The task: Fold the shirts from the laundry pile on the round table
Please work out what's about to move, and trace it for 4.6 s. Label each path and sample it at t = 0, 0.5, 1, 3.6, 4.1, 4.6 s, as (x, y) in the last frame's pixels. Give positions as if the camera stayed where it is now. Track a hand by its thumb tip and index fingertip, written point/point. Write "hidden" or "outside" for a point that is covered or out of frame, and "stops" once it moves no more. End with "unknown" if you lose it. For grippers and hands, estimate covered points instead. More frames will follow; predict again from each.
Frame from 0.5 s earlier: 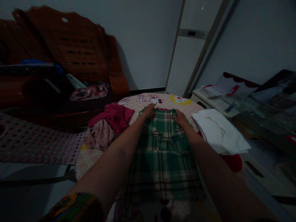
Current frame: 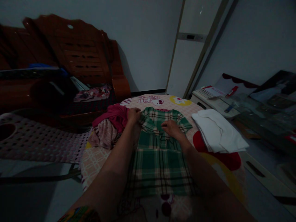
left hand: (139, 113)/(141, 112) (144, 119)/(140, 120) (146, 113)/(142, 115) (147, 115)/(147, 115) (147, 115)/(147, 115) unknown
right hand: (162, 127)/(160, 127) (156, 134)/(159, 134) (157, 134)/(159, 135) (151, 111)/(149, 114) (150, 111)/(148, 113) (154, 114)/(153, 113)

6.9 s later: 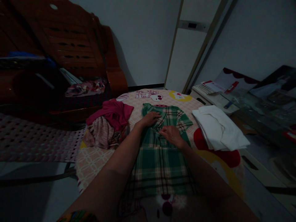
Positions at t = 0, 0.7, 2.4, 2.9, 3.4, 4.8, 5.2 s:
left hand: (156, 120)/(162, 118) (160, 123)/(162, 115) (167, 117)/(168, 116) (164, 116)/(166, 115) (162, 117)/(165, 114) (162, 117)/(162, 108) (160, 120)/(163, 110)
right hand: (160, 132)/(161, 134) (178, 122)/(178, 125) (180, 110)/(177, 109) (177, 107)/(176, 107) (170, 115)/(169, 113) (169, 117)/(168, 116) (170, 135)/(171, 137)

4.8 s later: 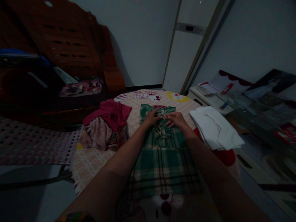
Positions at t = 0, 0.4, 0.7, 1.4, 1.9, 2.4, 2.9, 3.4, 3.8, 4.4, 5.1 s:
green plaid shirt: (161, 148) (161, 148) (161, 148) (160, 147) (160, 148) (160, 148) (161, 146) (162, 146) (162, 146) (161, 146) (162, 141)
left hand: (160, 118)/(160, 109) (158, 121)/(161, 111) (156, 117)/(160, 112) (153, 113)/(156, 114) (153, 117)/(155, 111) (152, 104)/(153, 99) (152, 152)/(154, 147) (149, 155)/(151, 150) (150, 155)/(150, 149) (149, 155)/(155, 153) (154, 129)/(155, 128)
right hand: (167, 117)/(166, 117) (168, 135)/(169, 137) (166, 139)/(164, 137) (165, 140)/(164, 141) (166, 137)/(165, 136) (172, 136)/(169, 134) (174, 152)/(172, 145) (173, 153)/(176, 151) (177, 155)/(172, 150) (177, 157)/(173, 153) (175, 130)/(171, 128)

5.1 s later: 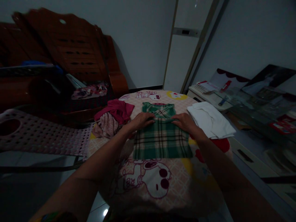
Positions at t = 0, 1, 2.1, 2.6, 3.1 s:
green plaid shirt: (161, 132) (160, 124) stops
left hand: (154, 122)/(154, 122) (151, 104)/(153, 103) (140, 127)/(134, 133) (144, 130)/(139, 133) (142, 130)/(138, 133)
right hand: (172, 122)/(169, 121) (168, 107)/(167, 107) (180, 134)/(187, 138) (181, 135)/(185, 137) (182, 137)/(185, 139)

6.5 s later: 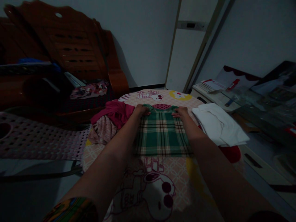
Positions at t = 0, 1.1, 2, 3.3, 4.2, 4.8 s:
green plaid shirt: (162, 131) (164, 140) (165, 140) (170, 136) (220, 123) (221, 124)
left hand: (150, 109)/(149, 108) (146, 138)/(146, 137) (150, 140)/(149, 141) (153, 116)/(153, 114) (215, 100)/(217, 91) (162, 116)/(164, 113)
right hand: (172, 108)/(174, 107) (186, 138)/(187, 135) (183, 140)/(182, 139) (199, 129)/(199, 127) (249, 133)/(250, 132) (187, 124)/(185, 121)

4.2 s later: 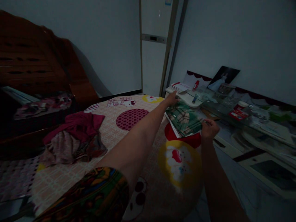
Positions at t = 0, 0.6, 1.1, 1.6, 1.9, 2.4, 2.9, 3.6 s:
magenta shirt: (79, 125) (79, 125) (81, 126) (81, 127) (80, 127) (80, 126) (80, 122) (117, 132)
left hand: (177, 100)/(178, 92) (134, 121)/(136, 118) (79, 127)/(82, 123) (68, 129)/(70, 126) (75, 137)/(82, 130) (71, 131)/(75, 131) (92, 113)/(96, 110) (124, 117)/(126, 117)
right hand: (203, 122)/(204, 121) (157, 124)/(156, 122) (148, 128)/(146, 128) (149, 129)/(146, 128) (149, 129)/(146, 129) (149, 129)/(146, 129) (146, 127)/(145, 127) (141, 126)/(142, 124)

